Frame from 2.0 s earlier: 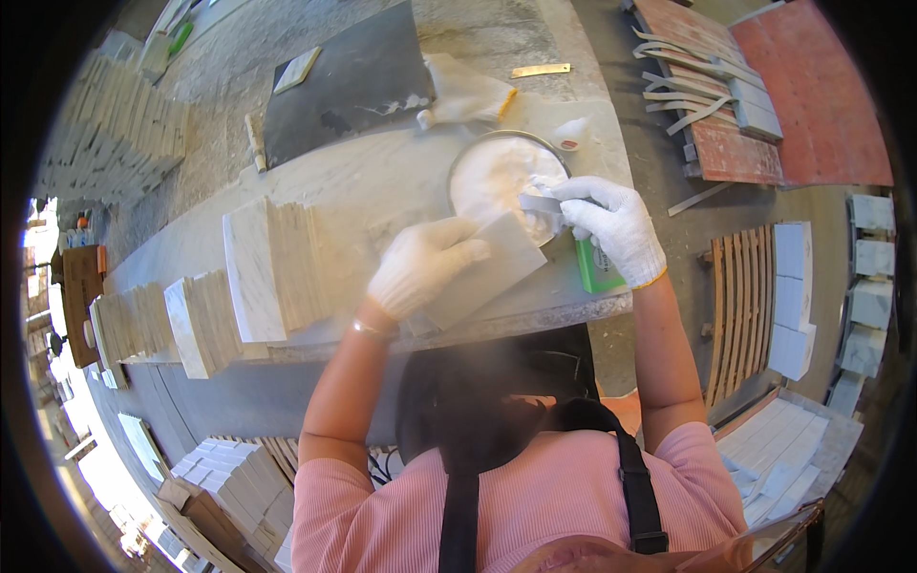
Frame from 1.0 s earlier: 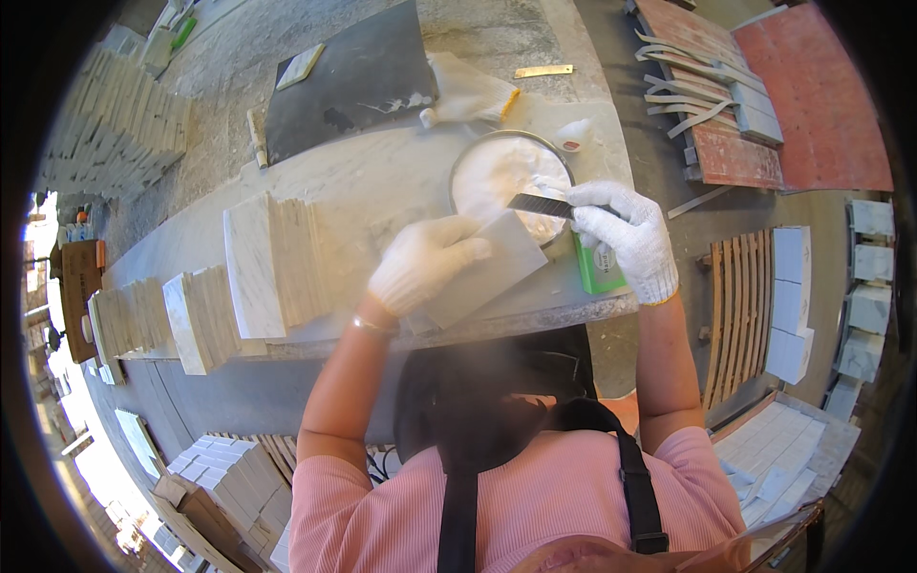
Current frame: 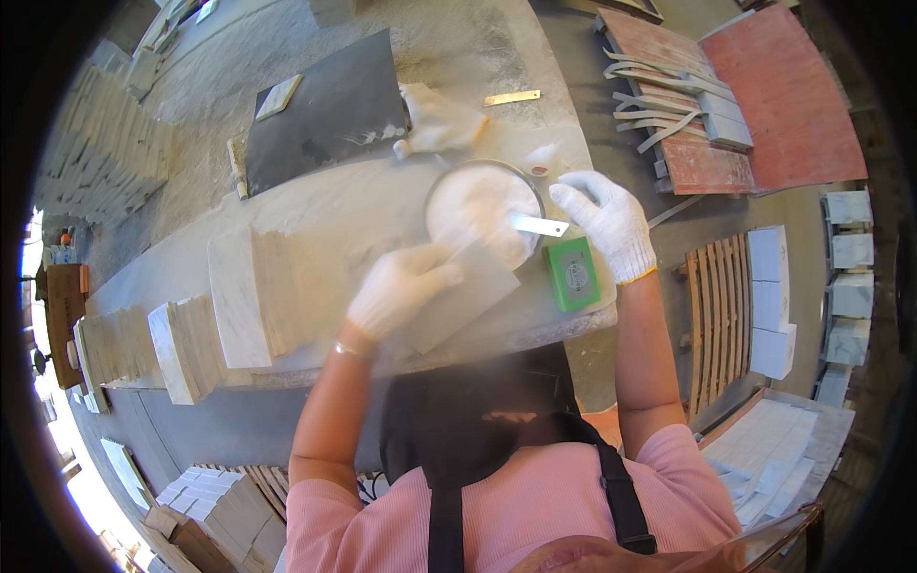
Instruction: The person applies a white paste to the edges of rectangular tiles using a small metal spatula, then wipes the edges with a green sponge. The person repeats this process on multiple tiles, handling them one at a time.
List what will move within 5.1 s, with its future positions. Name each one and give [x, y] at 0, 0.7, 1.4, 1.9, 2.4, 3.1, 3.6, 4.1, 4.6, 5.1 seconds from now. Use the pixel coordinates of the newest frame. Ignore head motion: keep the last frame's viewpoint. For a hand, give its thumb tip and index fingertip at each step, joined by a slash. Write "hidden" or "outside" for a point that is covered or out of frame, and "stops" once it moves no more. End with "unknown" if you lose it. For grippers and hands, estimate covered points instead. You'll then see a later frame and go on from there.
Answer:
small metal spatula blade: [537, 225] [537, 225] [537, 225] [537, 225] [537, 225] [537, 225] [535, 222] [511, 220] [517, 227] [513, 229]
small white squeeze bottle: [542, 158] [573, 203] [556, 240] [552, 240] [555, 236] [554, 165] stops
right hand: [559, 199]/[565, 185] [570, 230]/[562, 186] [554, 262]/[547, 227] [548, 260]/[534, 221] [552, 254]/[542, 218] [548, 182]/[551, 161] [552, 230]/[546, 217] [540, 218]/[530, 205] [564, 219]/[549, 204] [563, 220]/[550, 204]

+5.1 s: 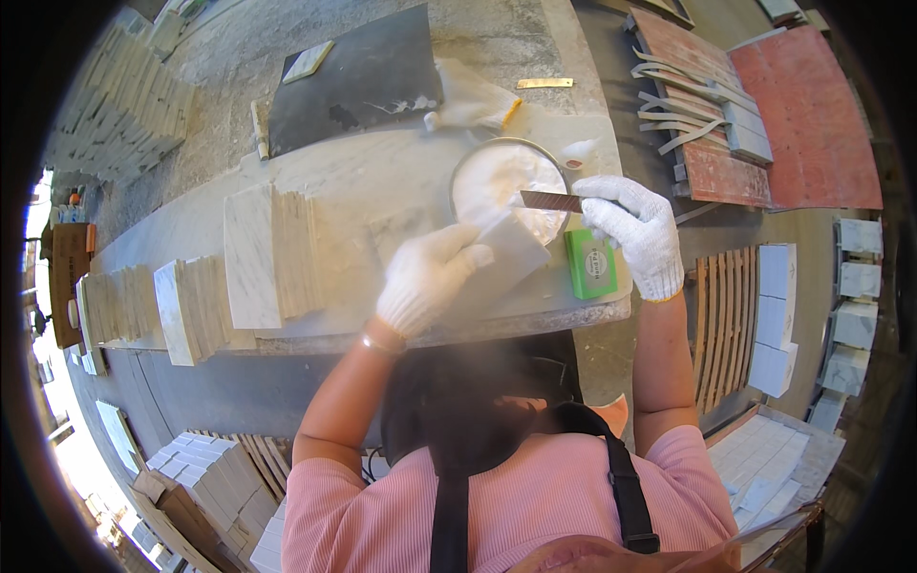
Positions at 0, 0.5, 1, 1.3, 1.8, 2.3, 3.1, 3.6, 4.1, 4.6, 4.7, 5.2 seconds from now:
small metal spatula blade: [553, 202] [548, 200] [543, 209] [559, 197] [546, 210] [546, 210] [546, 210] [546, 210] [546, 210] [546, 210] [546, 210] [588, 218]
small white squeeze bottle: [579, 150] [579, 150] [579, 150] [579, 150] [583, 152] [602, 179] [568, 210] [565, 210] [595, 173] [576, 146] stops
right hand: [590, 206]/[578, 189] [591, 208]/[579, 193] [582, 214]/[571, 196] [593, 202]/[585, 190] [589, 165]/[597, 145] [597, 203]/[595, 167] [565, 225]/[558, 196] [566, 230]/[553, 198] [589, 193]/[587, 158] [568, 161]/[575, 141] [570, 166]/[576, 144] [568, 204]/[568, 191]

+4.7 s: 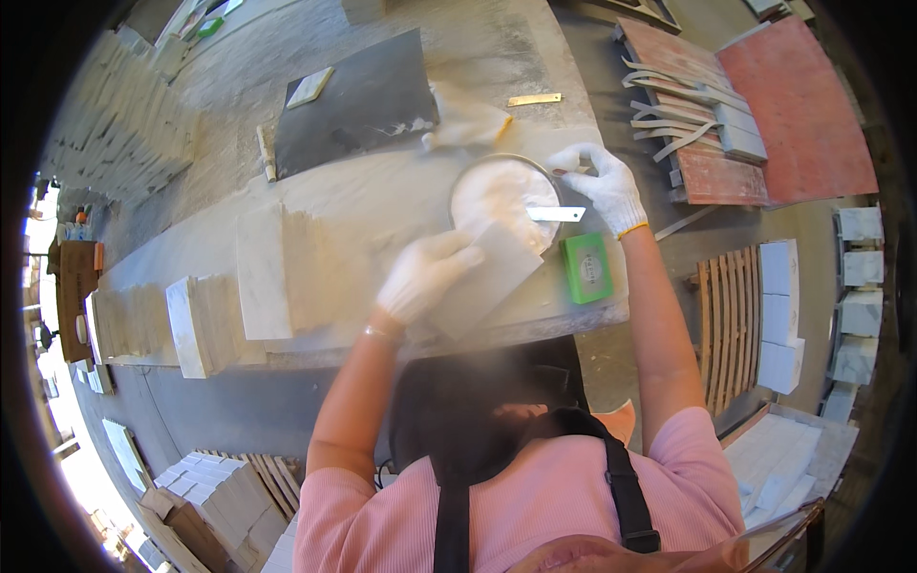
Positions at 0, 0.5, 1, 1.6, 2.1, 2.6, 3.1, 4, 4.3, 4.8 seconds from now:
white rectangular marble tile: [483, 279] [490, 277] [491, 277] [490, 274] [490, 275] [514, 288] [412, 284] [434, 282] stops
small metal spatula blade: [556, 213] [553, 212] [543, 206] [546, 209] [548, 197] [543, 214] [539, 229] [512, 279] [482, 280] [483, 289]
left hand: [475, 256]/[473, 249] [481, 251]/[481, 245] [489, 266]/[481, 245] [489, 263]/[476, 247] [486, 259]/[481, 245] [493, 253]/[517, 261] [433, 285]/[425, 268] [441, 273]/[431, 231] [447, 268]/[446, 229] [444, 267]/[447, 233]
right hand: [562, 178]/[567, 156] [561, 214]/[561, 202] [565, 203]/[558, 191] [578, 211]/[568, 194] [581, 206]/[577, 186] [578, 234]/[572, 209] [561, 258]/[557, 236] [537, 298]/[539, 290] [502, 300]/[497, 282] [502, 317]/[493, 293]

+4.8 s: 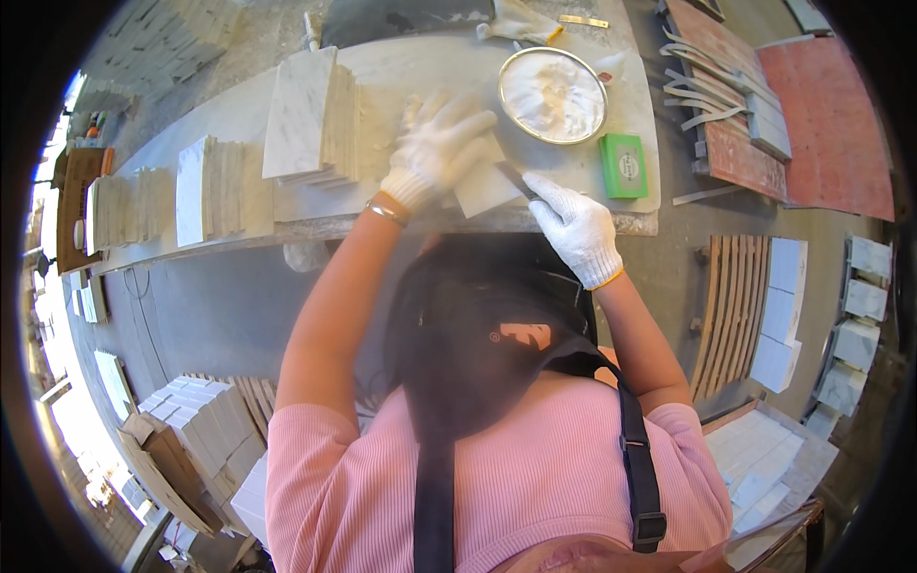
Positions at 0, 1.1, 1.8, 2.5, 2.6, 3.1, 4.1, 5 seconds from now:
white rectangular marble tile: [470, 168] [470, 169] [470, 163] [468, 152] [464, 155] [457, 158] [452, 159] [459, 162]
small metal spatula blade: [517, 180] [505, 172] [488, 185] [470, 198] [471, 199] [511, 153] [484, 180] [486, 179]
left hand: [482, 148]/[489, 117] [479, 144]/[489, 117] [478, 142]/[488, 114] [458, 176]/[490, 133] [458, 166]/[476, 130] [450, 155]/[460, 134] [453, 154]/[468, 142] [454, 152]/[465, 141]
right hand: [536, 205]/[530, 178] [527, 196]/[516, 174] [497, 237]/[485, 217] [486, 214]/[483, 202] [487, 213]/[483, 200] [543, 170]/[533, 152] [519, 175]/[495, 158] [526, 179]/[503, 164]

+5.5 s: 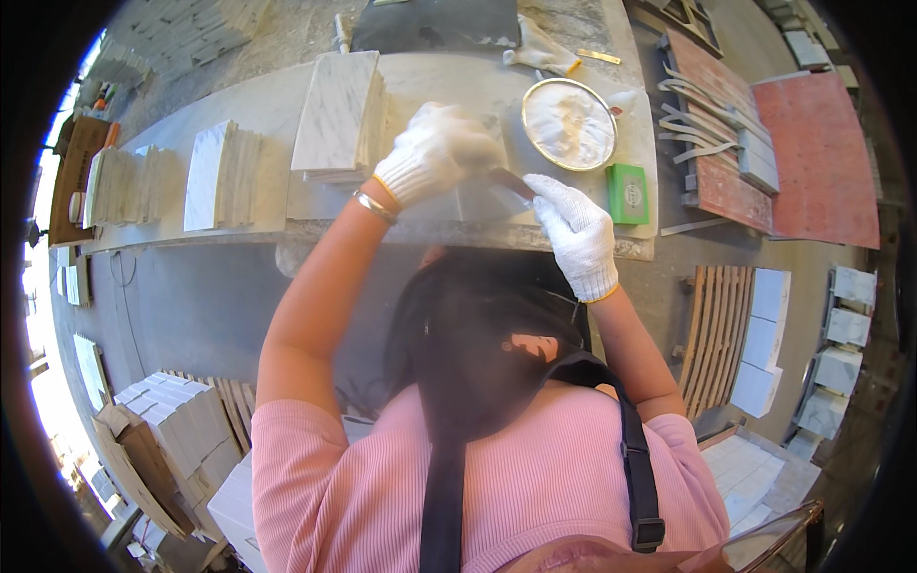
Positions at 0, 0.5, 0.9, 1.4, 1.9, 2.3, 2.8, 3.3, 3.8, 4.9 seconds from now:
white rectangular marble tile: [483, 179] [488, 177] [489, 175] [490, 176] [491, 177] [489, 175] [479, 187] [469, 155] [468, 181] [467, 187]
small metal spatula blade: [514, 183] [529, 177] [533, 173] [531, 180] [531, 175] [550, 174] [562, 177] [530, 212] [524, 254] [507, 202]
left hand: [475, 167]/[488, 161] [477, 171]/[490, 161] [478, 170]/[491, 161] [480, 173]/[492, 163] [480, 169]/[491, 160] [481, 170]/[491, 162] [462, 189]/[478, 180] [461, 160]/[468, 141] [451, 203]/[469, 184] [476, 225]/[476, 171]
right hand: [540, 202]/[533, 177] [548, 211]/[544, 178] [551, 206]/[548, 172] [550, 215]/[546, 183] [539, 210]/[543, 176] [560, 216]/[563, 181] [573, 215]/[573, 184] [513, 251]/[509, 244] [539, 263]/[533, 255] [520, 225]/[520, 201]

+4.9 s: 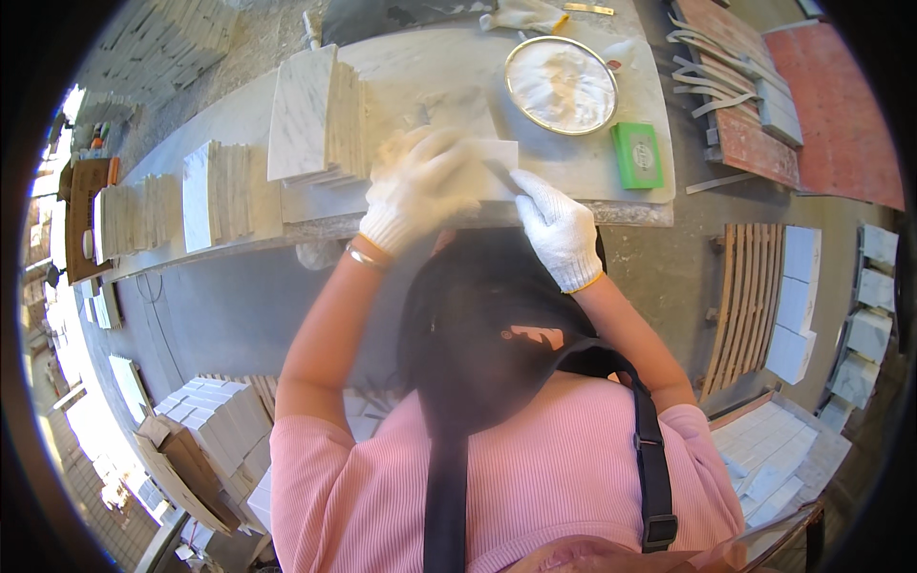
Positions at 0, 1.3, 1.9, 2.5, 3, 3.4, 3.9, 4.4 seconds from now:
white rectangular marble tile: [458, 166] [461, 162] [453, 163] [450, 166] [448, 170] [451, 173] [450, 171] [439, 176]
small metal spatula blade: [503, 176] [490, 187] [521, 151] [432, 163] [423, 144] [425, 159] [454, 167] [439, 164]
left hand: [473, 205]/[466, 147] [468, 203]/[462, 146] [476, 196]/[458, 110] [481, 203]/[444, 120] [474, 202]/[441, 117] [478, 200]/[441, 115] [486, 211]/[435, 121] [478, 200]/[406, 130]
right hand: [520, 200]/[517, 174] [514, 205]/[509, 175] [545, 180]/[533, 147] [485, 174]/[457, 148] [470, 155]/[445, 130] [483, 172]/[451, 147] [489, 194]/[469, 159] [481, 193]/[461, 152]

